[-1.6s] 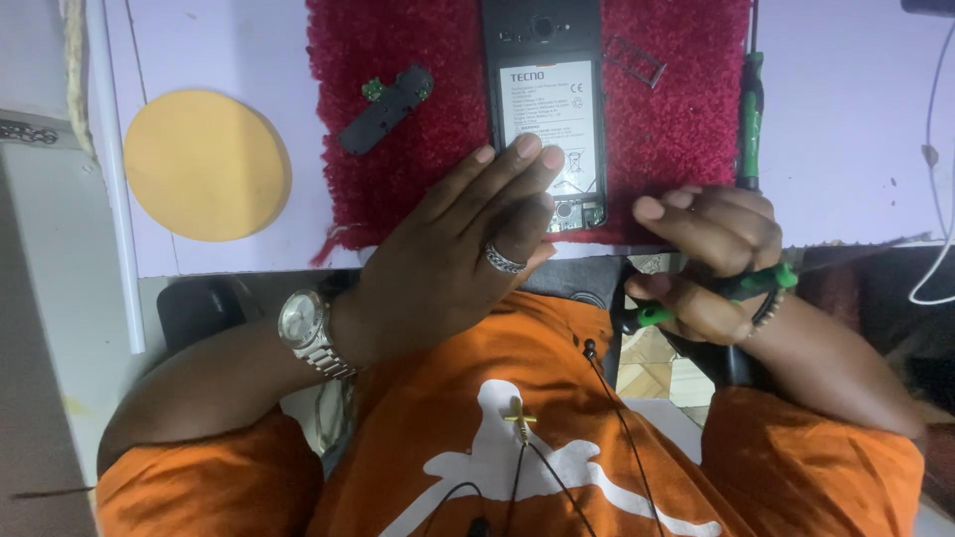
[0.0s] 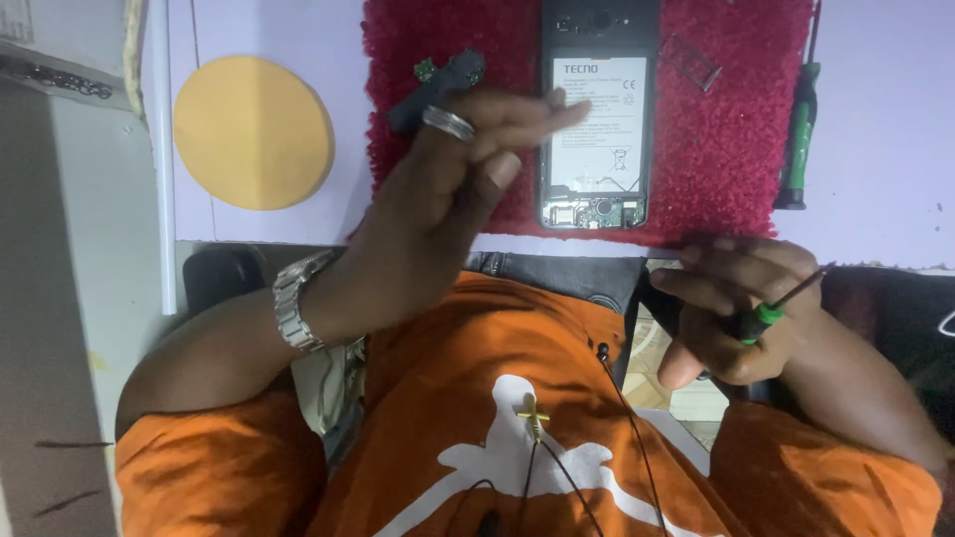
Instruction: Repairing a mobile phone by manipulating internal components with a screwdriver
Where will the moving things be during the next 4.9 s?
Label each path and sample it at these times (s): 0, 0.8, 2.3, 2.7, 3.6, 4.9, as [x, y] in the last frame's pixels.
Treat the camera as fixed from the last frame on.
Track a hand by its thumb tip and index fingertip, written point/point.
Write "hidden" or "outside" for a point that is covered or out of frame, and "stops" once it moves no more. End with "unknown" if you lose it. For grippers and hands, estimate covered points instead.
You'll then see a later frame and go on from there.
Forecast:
green and black precision screwdriver: [761, 319] [755, 319] [746, 314] [753, 316] [735, 325] [730, 346]
left hand: [508, 167]/[556, 119] [487, 146]/[486, 91] [527, 205]/[544, 139] [539, 248]/[551, 146] [538, 238]/[553, 139] [548, 225]/[548, 157]
right hand: [658, 398]/[726, 348] [678, 380]/[737, 334] [650, 368]/[691, 326] [638, 310]/[712, 322] [629, 320]/[698, 335] [625, 346]/[687, 336]

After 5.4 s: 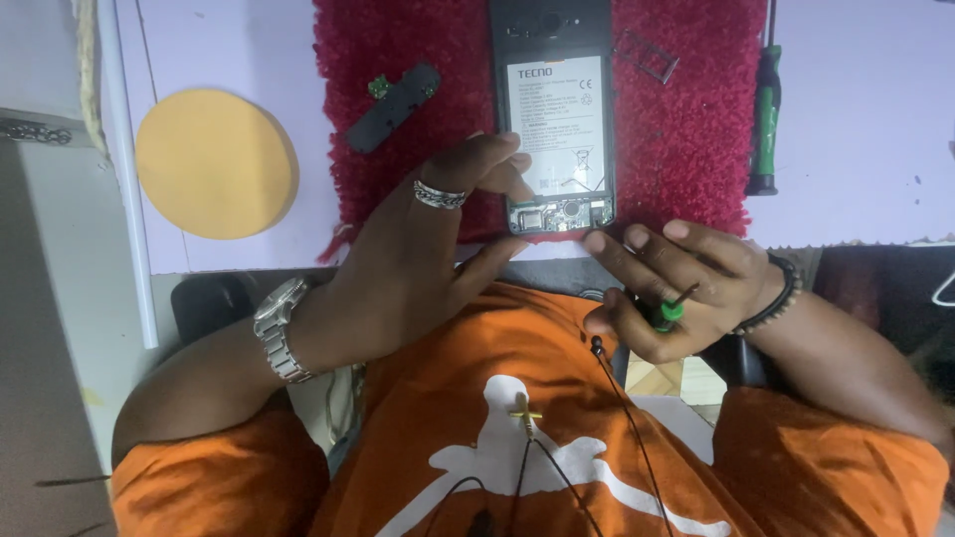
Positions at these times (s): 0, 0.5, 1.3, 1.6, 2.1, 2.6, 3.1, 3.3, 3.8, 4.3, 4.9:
green and black precision screwdriver: [667, 313] [642, 309] [621, 294] [620, 293] [634, 300] [740, 280] [714, 285] [712, 289] [670, 280] stops
left hand: [525, 246]/[515, 148] [530, 243]/[517, 153] [530, 236]/[519, 155] [530, 238]/[520, 154] [531, 240]/[554, 198] [535, 229]/[561, 212] [536, 231]/[549, 227] stops
right hand: [582, 330]/[624, 306] [642, 410]/[617, 314] [606, 382]/[595, 296] [608, 377]/[595, 295] [629, 365]/[615, 303] [662, 287]/[649, 237] [655, 281]/[651, 282] [654, 278]/[649, 284] [624, 271]/[624, 278] stops

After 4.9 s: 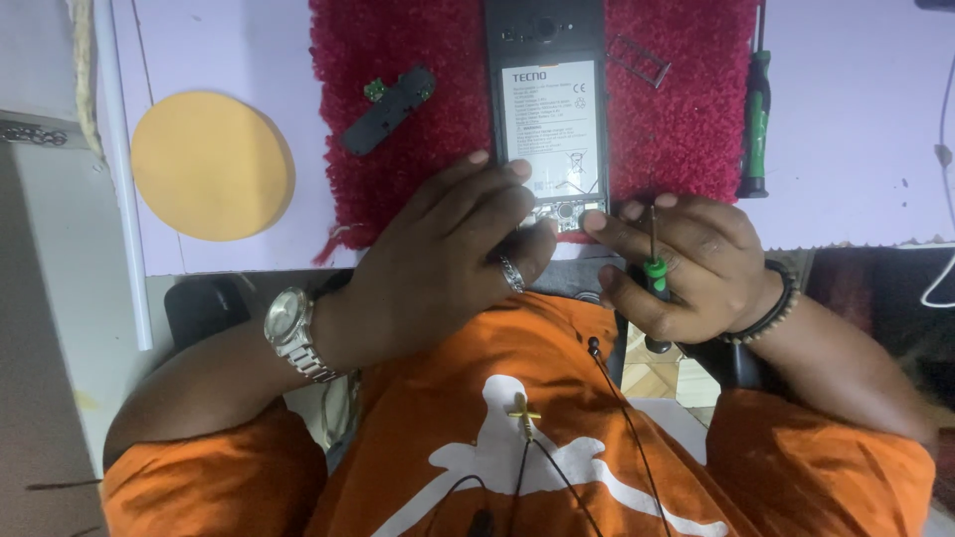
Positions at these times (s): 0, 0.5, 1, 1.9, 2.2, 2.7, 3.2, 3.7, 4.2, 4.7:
green and black precision screwdriver: [655, 276] [767, 329] [773, 310] [691, 195] [651, 185] [619, 218] [637, 229] [646, 173] [640, 236] [684, 205]
left hand: [531, 233]/[539, 230] [532, 247]/[527, 157] [531, 248]/[518, 155] [538, 244]/[555, 230] [526, 243]/[534, 226] [523, 243]/[521, 222] [529, 245]/[505, 227] [523, 247]/[527, 234] [538, 234]/[515, 227] [533, 247]/[503, 215]
right hand: [615, 268]/[612, 277] [669, 331]/[699, 331] [678, 344]/[714, 315] [626, 216]/[630, 215] [621, 198]/[635, 214] [627, 201]/[613, 237] [599, 222]/[614, 238] [611, 200]/[626, 205] [604, 224]/[615, 238] [584, 254]/[623, 220]

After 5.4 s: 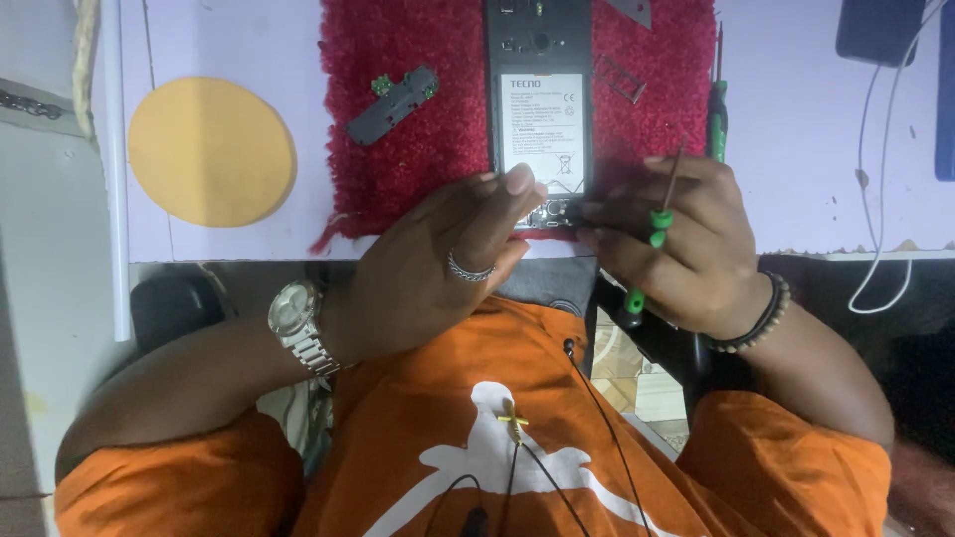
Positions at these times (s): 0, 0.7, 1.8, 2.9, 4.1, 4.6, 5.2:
green and black precision screwdriver: [658, 231] [828, 136] [827, 133] [656, 268] [638, 271] [644, 270] [621, 284]
small dark green circuit board: [551, 213] [775, 75] [767, 76] stops
small bright green circuit board: [384, 85] hidden [409, 99] [552, 224] [556, 213] stops
left hand: [529, 234]/[519, 191] [418, 134]/[368, 34] [354, 112]/[381, 20] [543, 227]/[548, 189] [554, 250]/[560, 237] [558, 248]/[564, 240] [556, 249]/[574, 262]
right hand: [596, 243]/[592, 244] [802, 89]/[815, 91] [798, 96]/[797, 94] [573, 251]/[593, 258] [587, 250]/[591, 263] [592, 249]/[593, 260] [584, 271]/[586, 273]

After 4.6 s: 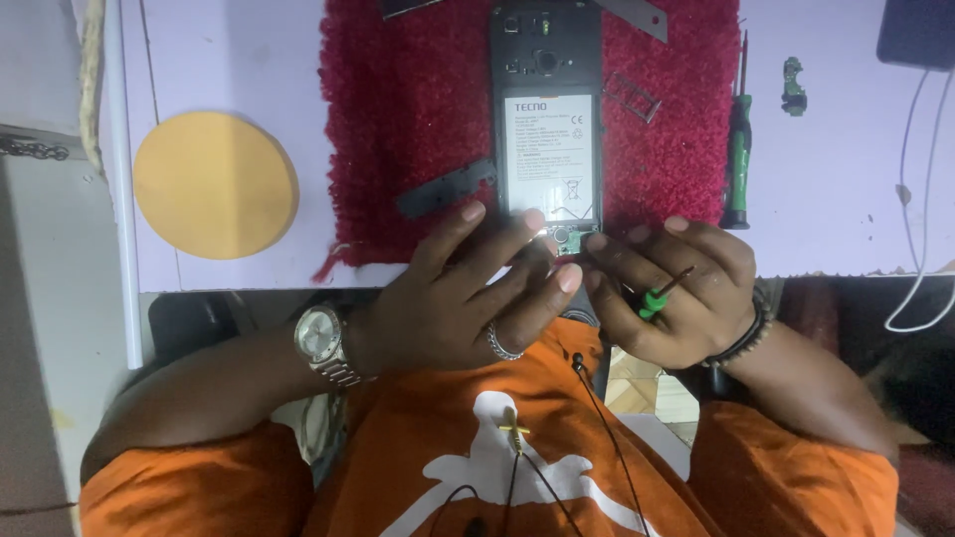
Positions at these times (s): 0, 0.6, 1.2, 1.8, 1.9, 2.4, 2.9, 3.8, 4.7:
green and black precision screwdriver: [654, 303] [629, 316] [665, 278] [675, 266] [670, 269] [648, 291] [763, 252] [666, 281] [756, 239]
left hand: [562, 278]/[565, 277] [560, 278]/[576, 299] [552, 249]/[578, 297] [576, 293]/[576, 297] [576, 293]/[576, 298] [555, 250]/[574, 298] [570, 291]/[571, 291] [567, 283]/[566, 292] [566, 276]/[572, 291]
right hand: [598, 278]/[599, 290] [590, 302]/[592, 302] [601, 272]/[612, 281] [628, 295]/[618, 281] [623, 283]/[622, 289] [613, 277]/[609, 300] [670, 315]/[666, 282] [608, 281]/[623, 304] [681, 301]/[681, 277]

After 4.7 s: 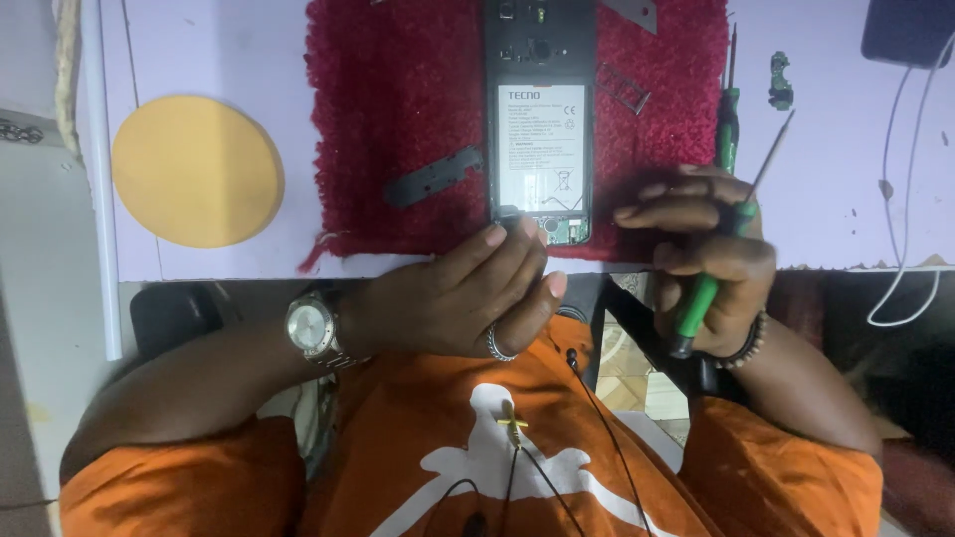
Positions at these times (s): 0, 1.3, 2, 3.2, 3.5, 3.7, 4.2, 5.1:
green and black precision screwdriver: [736, 231] [726, 222] [694, 230] [780, 191] [674, 274] [675, 265] [688, 247] [687, 195]
small bright green circuit board: [555, 228] [542, 248] hidden hidden hidden hidden hidden hidden
black plastic cover strip: [433, 178] hidden [561, 238] [557, 229] stops
left hand: [549, 270]/[555, 284] [477, 234]/[495, 210] [518, 239]/[546, 219] [557, 279]/[533, 227] [533, 248]/[535, 229] [537, 242]/[531, 229] [536, 242]/[534, 230] [532, 250]/[522, 220]
right hand: [662, 293]/[663, 271] [621, 261]/[665, 245] [579, 267]/[613, 250] [695, 238]/[705, 232] [617, 309]/[630, 297] [617, 315]/[623, 287] [627, 312]/[632, 288] [581, 247]/[639, 227]

